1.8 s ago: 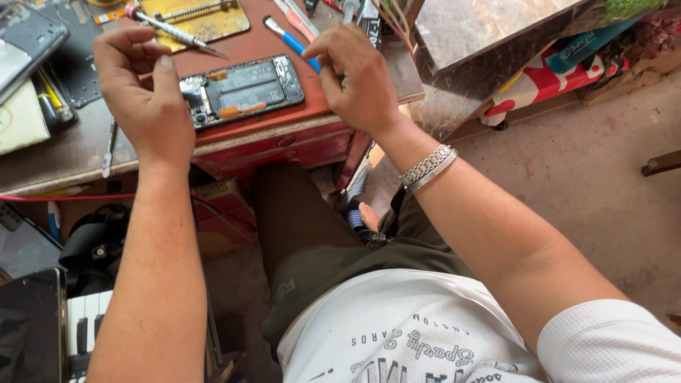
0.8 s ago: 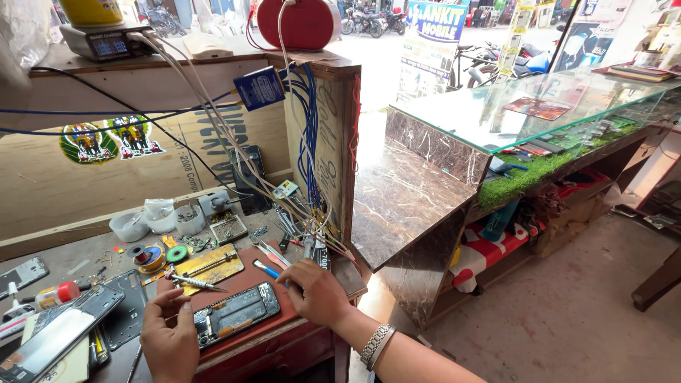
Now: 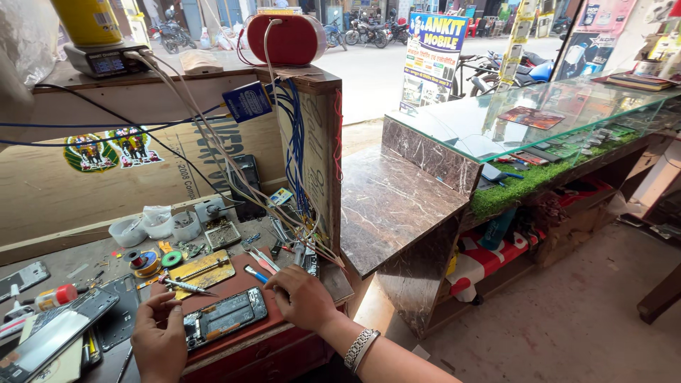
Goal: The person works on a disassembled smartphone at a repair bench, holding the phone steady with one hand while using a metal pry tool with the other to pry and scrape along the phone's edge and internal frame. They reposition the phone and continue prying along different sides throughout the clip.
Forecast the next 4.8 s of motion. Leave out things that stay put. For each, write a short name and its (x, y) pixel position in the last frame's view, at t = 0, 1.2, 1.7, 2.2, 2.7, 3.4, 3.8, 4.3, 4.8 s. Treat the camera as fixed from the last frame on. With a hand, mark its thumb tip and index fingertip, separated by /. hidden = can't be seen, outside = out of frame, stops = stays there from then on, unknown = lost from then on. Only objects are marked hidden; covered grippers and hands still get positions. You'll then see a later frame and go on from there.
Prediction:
pink and white toothbrush: (263, 262) (263, 262) (264, 264) (270, 253) (232, 317) (224, 328) (221, 307) (218, 319) (230, 293)
left hand: (180, 292)/(172, 281) (181, 300)/(178, 289) (167, 322)/(163, 302) (192, 356)/(172, 338) (206, 355)/(162, 330) (205, 352)/(160, 329) (205, 352)/(161, 330) (204, 353)/(160, 329) (205, 353)/(166, 329)
right hand: (273, 289)/(267, 286) (287, 271)/(285, 269) (277, 270)/(274, 264) (296, 256)/(285, 245) (257, 308)/(261, 304) (245, 323)/(248, 318) (240, 307)/(244, 302) (235, 316)/(239, 312) (253, 295)/(255, 291)

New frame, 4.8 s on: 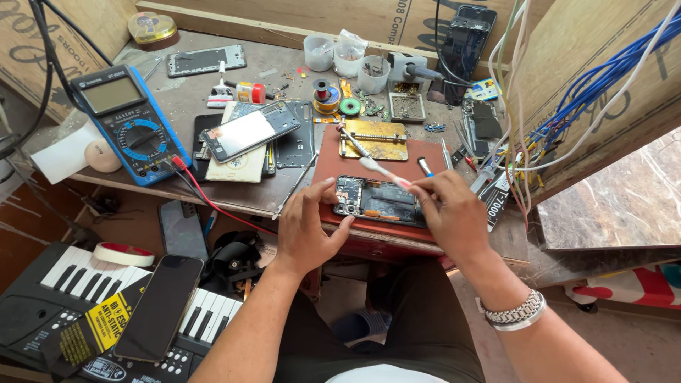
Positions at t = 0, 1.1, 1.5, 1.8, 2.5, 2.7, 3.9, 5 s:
pink and white toothbrush: (400, 181) (372, 213) (387, 213) (388, 224) (413, 209) (419, 214) (438, 152) (424, 173)
long metal tweezers used as a pry tool: (448, 160) (448, 160) (448, 160) (448, 160) (448, 160) (448, 160) hidden (480, 163)
left hand: (349, 217)/(331, 180) (349, 217)/(328, 179) (348, 217)/(329, 178) (348, 218)/(330, 180) (348, 218)/(337, 187) (347, 217)/(336, 187) (344, 220)/(338, 195) (344, 220)/(339, 196)
right hand: (414, 192)/(417, 189) (390, 226)/(387, 213) (407, 226)/(408, 217) (405, 237)/(403, 224) (436, 226)/(432, 215) (436, 226)/(438, 218) (449, 175)/(440, 163) (474, 165)/(498, 135)

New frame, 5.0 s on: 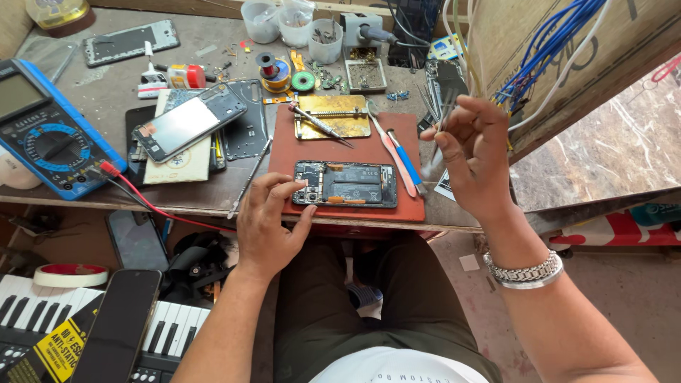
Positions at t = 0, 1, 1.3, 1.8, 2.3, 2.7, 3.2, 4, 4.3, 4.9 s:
long metal tweezers used as a pry tool: (439, 136) (466, 217) (436, 214) (439, 217) (435, 213) (420, 225) (432, 213) (420, 217) (429, 201) (437, 205)
left hand: (310, 207)/(300, 183) (327, 209)/(309, 160) (333, 222)/(301, 182) (339, 227)/(323, 184) (337, 227)/(328, 190) (339, 227)/(327, 191) (338, 224)/(325, 191) (338, 226)/(326, 192) (337, 225)/(326, 189) (321, 209)/(332, 184)
right hand: (438, 135)/(461, 99) (448, 191)/(435, 202) (405, 195)/(405, 185) (402, 194)/(409, 192) (400, 193)/(404, 190) (391, 195)/(398, 194) (399, 188)/(407, 190) (388, 190)/(400, 192) (392, 184)/(399, 184) (399, 194)/(403, 188)

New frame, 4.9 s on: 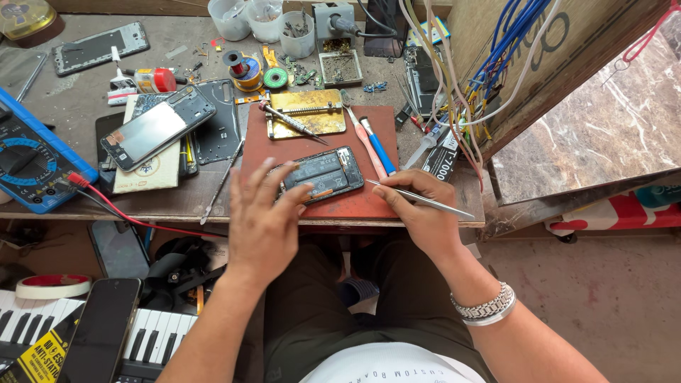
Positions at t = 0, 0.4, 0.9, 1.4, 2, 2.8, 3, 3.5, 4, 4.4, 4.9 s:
long metal tweezers used as a pry tool: (421, 199) (412, 198) (403, 211) (410, 207) (408, 207) (404, 199) (413, 207) (401, 193) (409, 193) (408, 193) (402, 194)
left hand: (299, 210)/(308, 184) (357, 208)/(359, 190) (356, 211)/(360, 195) stops
right hand: (379, 190)/(384, 183) (373, 184)/(379, 183) (370, 190)/(374, 187) (374, 188)/(380, 188) (372, 186)/(378, 186) (372, 180)/(378, 179) (373, 182)/(378, 182) (370, 177)/(373, 176) stops

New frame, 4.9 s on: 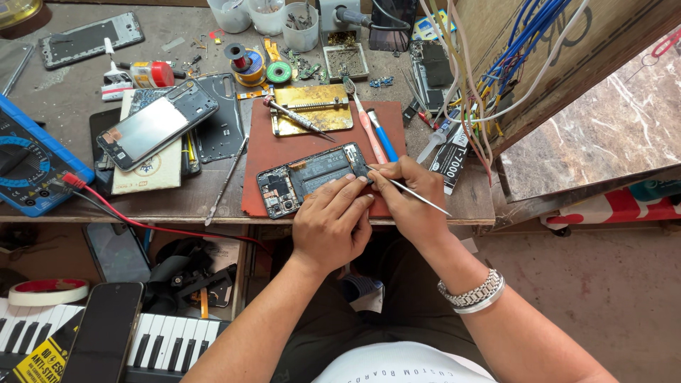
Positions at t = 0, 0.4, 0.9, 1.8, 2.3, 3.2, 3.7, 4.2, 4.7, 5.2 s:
long metal tweezers used as a pry tool: (410, 191) (410, 192) (415, 192) (403, 190) (410, 187) (421, 210) (429, 224) (418, 179) (412, 193) (404, 189)
left hand: (363, 206)/(366, 196) (364, 206)/(367, 195) (363, 207)/(367, 194) (364, 207)/(367, 195) (364, 206)/(367, 195) (362, 210)/(362, 193) (368, 219)/(357, 211) (367, 219)/(366, 206) (369, 216)/(370, 195) (371, 212)/(370, 197)
right hand: (376, 174)/(382, 175) (375, 175)/(382, 176) (378, 175)/(382, 178) (373, 171)/(379, 171) (374, 170)/(376, 167) (379, 194)/(391, 189) (384, 229)/(393, 222) (380, 171)/(384, 162) (380, 175)/(384, 172) (377, 171)/(378, 163)

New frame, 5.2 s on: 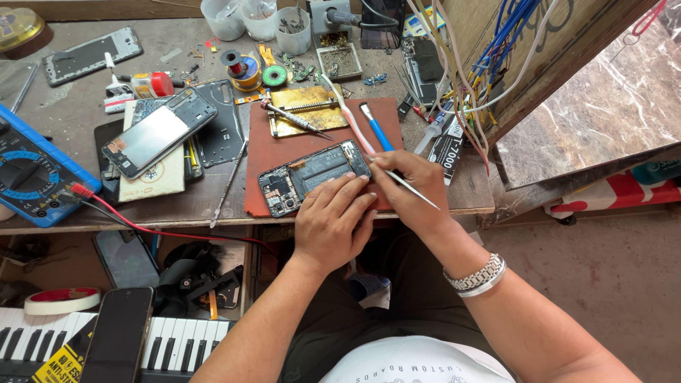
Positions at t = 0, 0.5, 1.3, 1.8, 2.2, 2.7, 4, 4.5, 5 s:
pink and white toothbrush: (350, 117) (350, 117) (352, 120) (390, 111) (398, 108) stops
long metal tweezers used as a pry tool: (403, 183) (403, 186) (389, 158) (415, 150) (424, 162) (419, 178) (414, 186) (412, 183) (410, 182)
small blue-handled brush: (379, 132) (379, 132) (377, 125) (406, 114) (409, 120) (413, 129) stops
left hand: (371, 207)/(370, 192) (372, 209)/(371, 192) (371, 208)/(371, 193) (370, 209)/(370, 194) (369, 206)/(367, 194) (364, 192)/(343, 148) (346, 190)/(345, 181) stops
right hand: (376, 167)/(376, 159) (374, 163)/(384, 159) (374, 156)/(387, 150) (394, 143)/(411, 138) (396, 138)/(400, 125) (384, 168)/(382, 161) (377, 176)/(382, 179) stops

